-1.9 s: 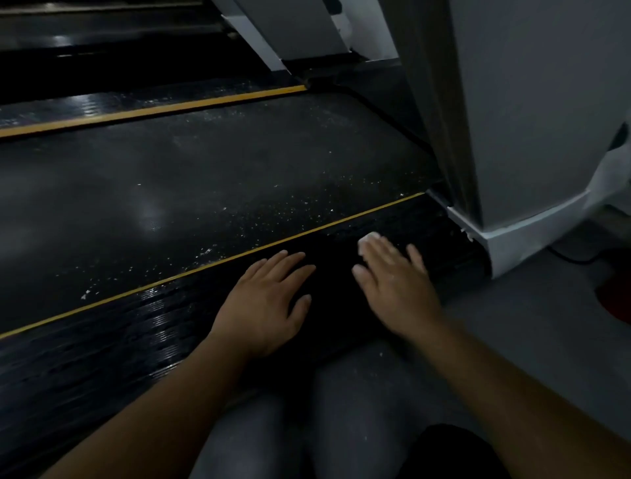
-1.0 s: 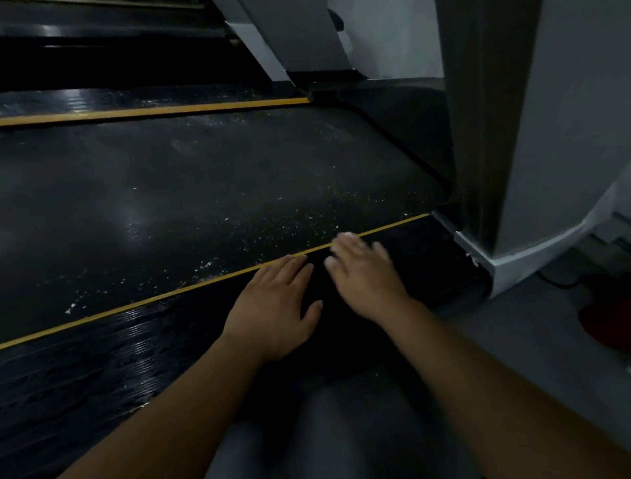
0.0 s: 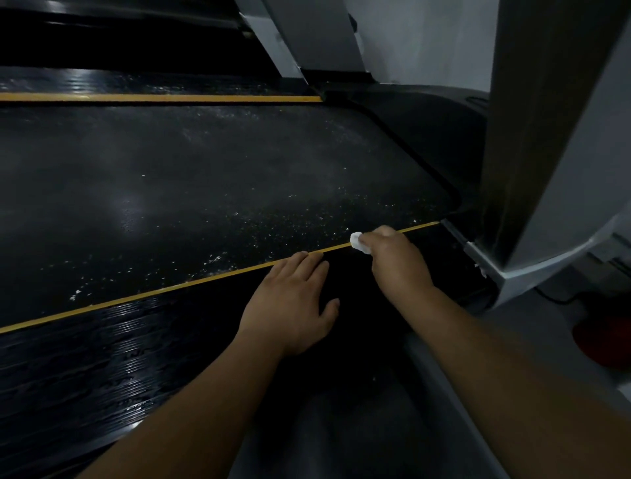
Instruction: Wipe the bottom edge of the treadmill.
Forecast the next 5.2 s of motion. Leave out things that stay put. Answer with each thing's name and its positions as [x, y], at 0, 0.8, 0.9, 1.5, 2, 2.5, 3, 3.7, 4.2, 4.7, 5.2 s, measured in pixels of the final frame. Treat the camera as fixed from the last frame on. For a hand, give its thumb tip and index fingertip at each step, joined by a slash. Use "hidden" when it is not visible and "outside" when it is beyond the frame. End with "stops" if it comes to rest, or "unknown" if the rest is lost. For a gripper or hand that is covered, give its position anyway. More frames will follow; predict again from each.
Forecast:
crumpled white wipe: [359, 242] [362, 240] [342, 252] [390, 258] [397, 289] [447, 269] [420, 260] [421, 248] [418, 237] [414, 223] [448, 251]
left hand: [339, 298]/[327, 257] [339, 298]/[327, 260] [339, 297]/[328, 260] [352, 299]/[344, 257] [368, 299]/[366, 262] [383, 294]/[386, 261] [388, 287]/[391, 258] [390, 281]/[390, 249] [390, 279]/[390, 248] [391, 278]/[390, 247] [400, 272]/[399, 244]
right hand: [370, 249]/[361, 241] [351, 263]/[349, 246] [344, 278]/[335, 256] [378, 279]/[378, 257] [395, 324]/[393, 296] [433, 284]/[434, 270] [394, 285]/[398, 266] [396, 277]/[405, 256] [416, 259]/[413, 237] [402, 237]/[406, 220] [420, 267]/[437, 264]

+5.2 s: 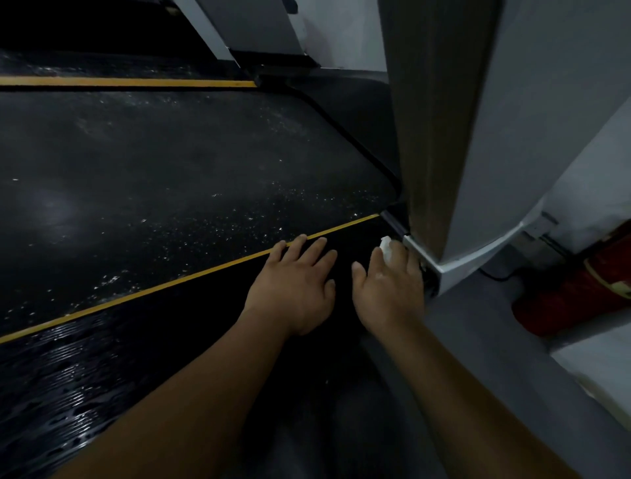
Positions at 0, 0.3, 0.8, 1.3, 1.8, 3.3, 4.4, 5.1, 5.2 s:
crumpled white wipe: [386, 246] [389, 228] [359, 226] [360, 252] [318, 293] [170, 352] [36, 430] outside outside
left hand: [334, 275]/[334, 243] [335, 275]/[335, 243] [333, 275]/[335, 242] [334, 277]/[333, 246] [309, 315]/[312, 270] [141, 400]/[136, 342] outside/[6, 418] outside outside
right hand: [357, 266]/[377, 260] [355, 244]/[383, 230] [338, 234]/[339, 220] [369, 266]/[360, 245] [330, 318]/[313, 287] [155, 407]/[160, 332] [33, 472]/[22, 439] outside outside

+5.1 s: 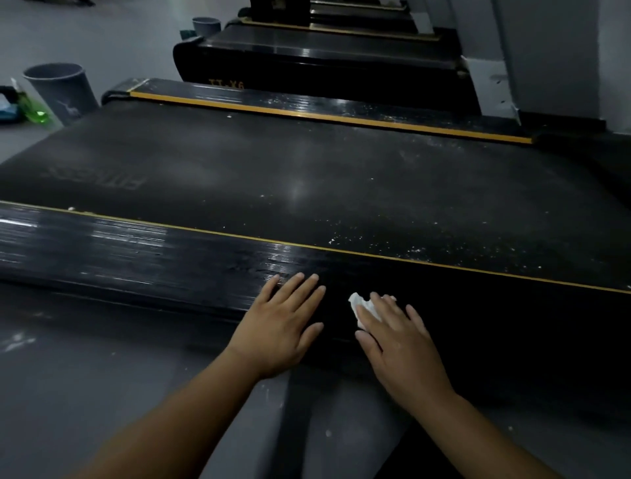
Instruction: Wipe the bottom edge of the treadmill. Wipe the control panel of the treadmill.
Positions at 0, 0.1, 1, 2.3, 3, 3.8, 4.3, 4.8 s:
crumpled white wipe: [364, 308] [345, 308] [11, 229] hidden outside outside outside outside
left hand: [320, 323]/[317, 290] [307, 327]/[305, 293] outside unknown
right hand: [360, 333]/[356, 308] [346, 329]/[340, 307] [17, 221]/[36, 234] unknown

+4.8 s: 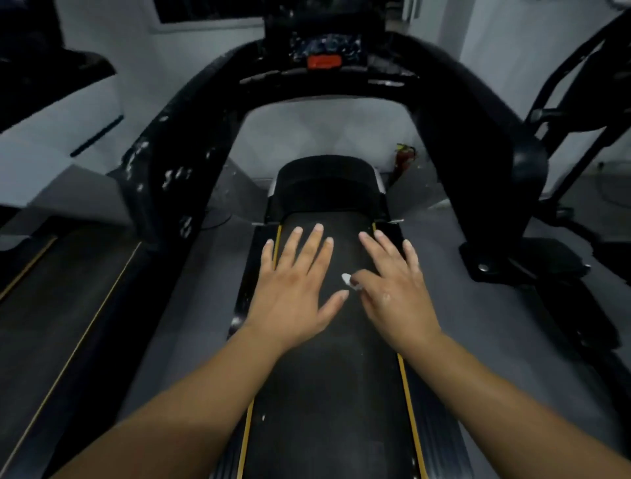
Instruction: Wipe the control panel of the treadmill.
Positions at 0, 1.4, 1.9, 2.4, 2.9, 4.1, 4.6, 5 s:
crumpled white wipe: [350, 281] [409, 32] [437, 37] [447, 51] [436, 54] [434, 42] stops
left hand: [343, 288]/[324, 240] [402, 18]/[403, 4] [422, 35]/[430, 25] [423, 42]/[436, 43] [414, 52]/[427, 49] [410, 57]/[425, 50] [410, 49]/[423, 43] [410, 51]/[422, 44]
right hand: [360, 288]/[361, 290] [412, 38]/[411, 35] [437, 39]/[440, 40] [425, 52]/[445, 57] [410, 61]/[428, 60] [420, 44]/[425, 50] [420, 41]/[434, 47] [411, 49]/[428, 50]

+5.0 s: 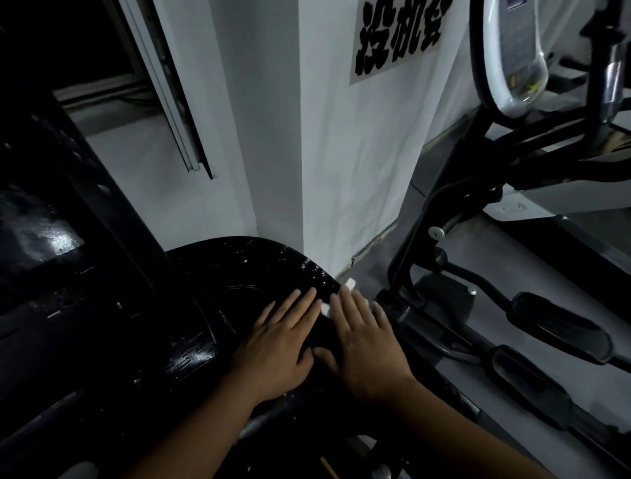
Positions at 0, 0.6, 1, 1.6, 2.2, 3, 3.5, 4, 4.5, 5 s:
crumpled white wipe: [338, 296] [331, 290] [312, 283] [309, 278] [296, 264] [294, 260] [276, 250] [252, 248] [237, 248] [228, 251]
left hand: [312, 345]/[318, 295] [307, 343]/[310, 287] [302, 344]/[306, 286] [281, 316]/[275, 267] [279, 318]/[274, 266] [267, 315]/[271, 262] [259, 309]/[248, 257] [191, 312]/[201, 268] [173, 275]/[173, 240] [171, 272]/[169, 233]
right hand: [315, 346]/[337, 300] [317, 331]/[332, 283] [303, 314]/[316, 267] [296, 329]/[303, 276] [290, 315]/[287, 264] [292, 314]/[287, 261] [265, 300]/[270, 245] [241, 308]/[238, 253] [240, 289]/[226, 241] [201, 287]/[181, 242]

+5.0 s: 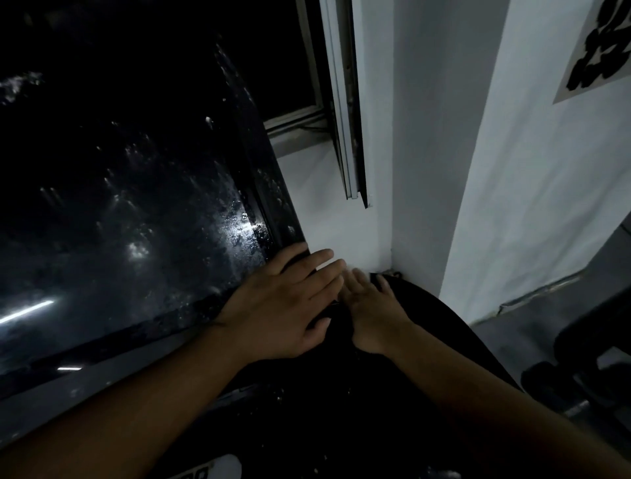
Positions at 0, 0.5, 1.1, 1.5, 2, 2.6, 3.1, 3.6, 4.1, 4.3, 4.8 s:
crumpled white wipe: [374, 292] [364, 295] [348, 299] [357, 338] [362, 389] [316, 432] [288, 357] [305, 261] [281, 190] [273, 174] [252, 133]
left hand: [325, 311]/[329, 270] [324, 311]/[329, 272] [324, 308]/[329, 274] [324, 311]/[327, 277] [304, 392]/[323, 345] [261, 478]/[278, 411] [259, 413]/[263, 347] [265, 327]/[259, 272] [246, 239]/[233, 186] [243, 232]/[232, 179] [239, 222]/[230, 164]
right hand: [342, 321]/[333, 272] [364, 338]/[354, 289] [357, 340]/[334, 316] [361, 369]/[339, 335] [337, 469]/[348, 387] outside/[299, 445] [295, 357]/[294, 343] [270, 316]/[296, 259] [239, 265]/[273, 205] [240, 250]/[272, 190] [218, 213]/[250, 153]

